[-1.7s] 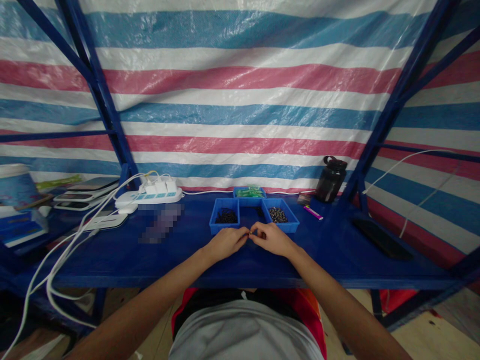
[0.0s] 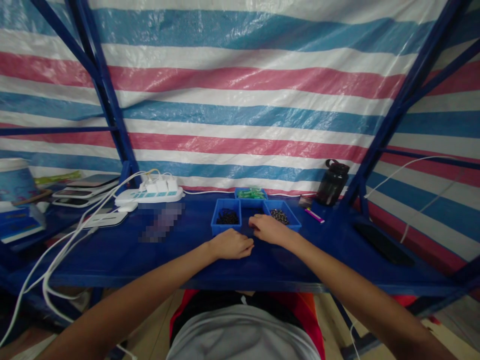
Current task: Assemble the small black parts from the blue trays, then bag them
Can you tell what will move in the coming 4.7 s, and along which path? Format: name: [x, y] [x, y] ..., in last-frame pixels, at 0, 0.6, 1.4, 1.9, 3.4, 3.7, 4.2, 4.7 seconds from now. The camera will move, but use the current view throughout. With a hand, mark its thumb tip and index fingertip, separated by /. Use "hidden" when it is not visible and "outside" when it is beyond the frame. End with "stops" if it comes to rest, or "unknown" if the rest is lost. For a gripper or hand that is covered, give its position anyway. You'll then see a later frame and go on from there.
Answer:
left hand: [252, 248]/[246, 249] [250, 244]/[247, 240] [248, 238]/[247, 237] [249, 239]/[248, 238] [248, 238]/[246, 240] [250, 240]/[250, 238] [250, 240]/[254, 241] [247, 242]/[250, 242]
right hand: [257, 231]/[251, 229] [256, 245]/[252, 240] [255, 238]/[254, 238] [256, 240]/[254, 238] [256, 238]/[254, 237] [256, 236]/[254, 239] [255, 238]/[255, 243] [254, 245]/[253, 245]

